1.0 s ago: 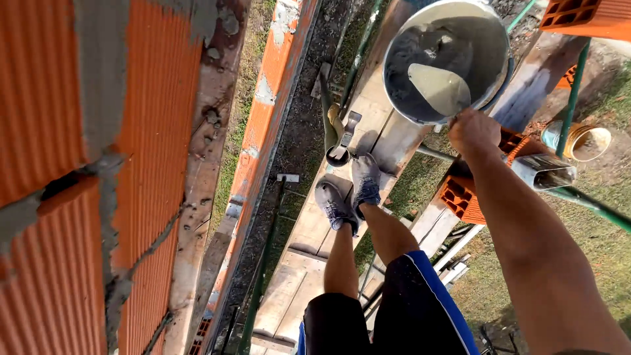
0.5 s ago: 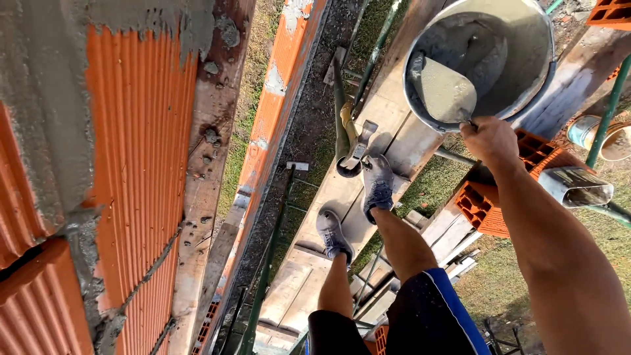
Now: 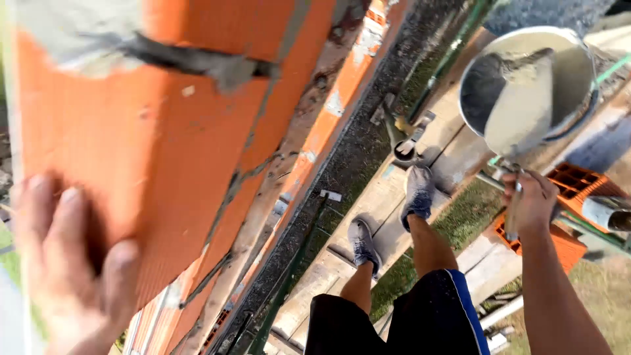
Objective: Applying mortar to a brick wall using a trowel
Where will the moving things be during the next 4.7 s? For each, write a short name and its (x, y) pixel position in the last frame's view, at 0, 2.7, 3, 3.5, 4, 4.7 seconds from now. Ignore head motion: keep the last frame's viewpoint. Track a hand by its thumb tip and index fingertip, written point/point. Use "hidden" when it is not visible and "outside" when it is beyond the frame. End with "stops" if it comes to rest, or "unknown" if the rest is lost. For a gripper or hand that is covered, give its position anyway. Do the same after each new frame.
steel trowel with wooden handle: (517, 126) (537, 135) (593, 259) (407, 177) (293, 166) (230, 174)
left hand: (131, 257)/(95, 219) (125, 237)/(63, 182) (132, 232)/(85, 183) (146, 226)/(102, 171) (152, 224)/(104, 172) (153, 226)/(114, 172)
right hand: (514, 181)/(507, 180) (532, 187)/(514, 187) (475, 282)/(482, 261) (382, 235)/(375, 229) (310, 217)/(295, 231) (258, 204)/(251, 226)

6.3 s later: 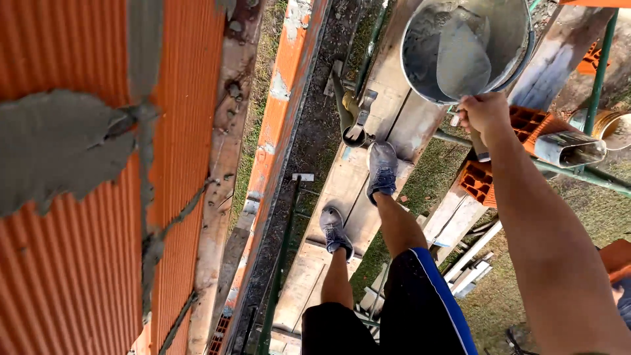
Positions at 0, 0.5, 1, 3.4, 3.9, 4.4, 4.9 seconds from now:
steel trowel with wooden handle: (465, 75) (439, 66) (463, 98) (461, 115) (313, 238) (319, 201) (203, 182)
right hand: (463, 100)/(460, 110) (449, 89)/(460, 96) (475, 149)/(462, 151) (477, 166)/(460, 176) (280, 298)/(276, 279) (337, 257)/(330, 253) (239, 212)/(245, 227)

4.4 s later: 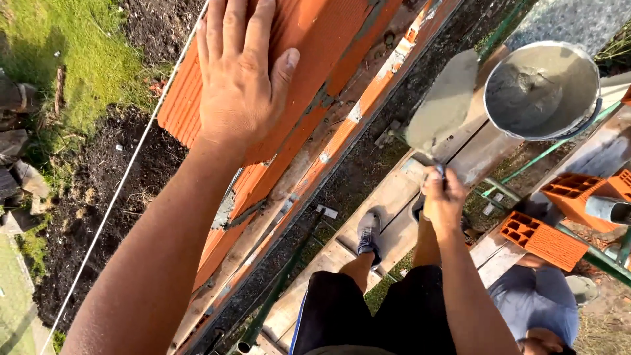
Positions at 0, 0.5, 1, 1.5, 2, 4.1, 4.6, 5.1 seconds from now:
steel trowel with wooden handle: (440, 120) (364, 77) (327, 119) (272, 183) (390, 214) (407, 221) (581, 240) (503, 109)
left hand: (294, 50)/outside (295, 54)/(267, 1) (296, 54)/(273, 28) (290, 56)/(263, 9) (297, 51)/(270, 1) unknown
right hand: (433, 175)/(427, 172) (375, 111)/(369, 128) (332, 151)/(330, 167) (271, 213)/(268, 224) (411, 243)/(404, 255) (369, 278)/(355, 276) (603, 230)/(581, 225) (467, 140)/(455, 142)

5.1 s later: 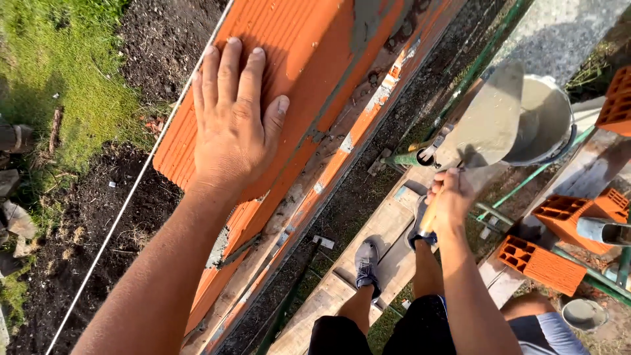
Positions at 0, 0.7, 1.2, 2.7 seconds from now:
steel trowel with wooden handle: (481, 138) (375, 72) (382, 35) (420, 23)
right hand: (451, 168)/(440, 170) (355, 100)/(343, 119) (364, 75)/(347, 99) (441, 56)/(426, 72)

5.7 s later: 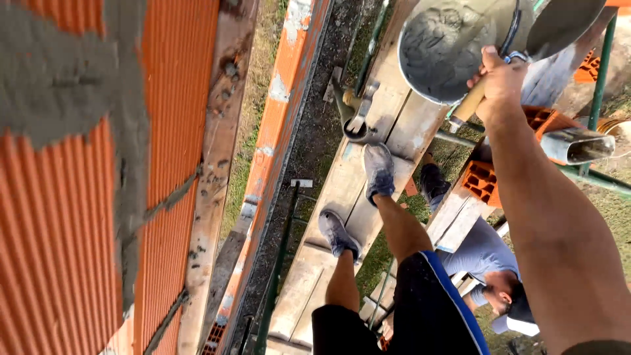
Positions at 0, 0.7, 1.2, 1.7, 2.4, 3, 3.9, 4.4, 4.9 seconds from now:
steel trowel with wooden handle: (547, 35) (474, 182) (433, 210) (423, 227) (381, 271) (418, 278) (329, 268) (358, 248) (342, 256)
grey mortar bucket: (461, 47) (401, 176) (384, 192) (371, 203) (337, 251) (330, 255) stops
left hand: (41, 214)/(21, 191) (109, 331)/(96, 316) unknown
right hand: (489, 47)/(491, 54) (436, 183)/(435, 195) (401, 205)/(398, 218) (393, 216)/(395, 229) (356, 267)/(357, 278) (388, 294)/(386, 299) (349, 296)/(354, 293) (356, 277)/(361, 275) (338, 281)/(341, 287)

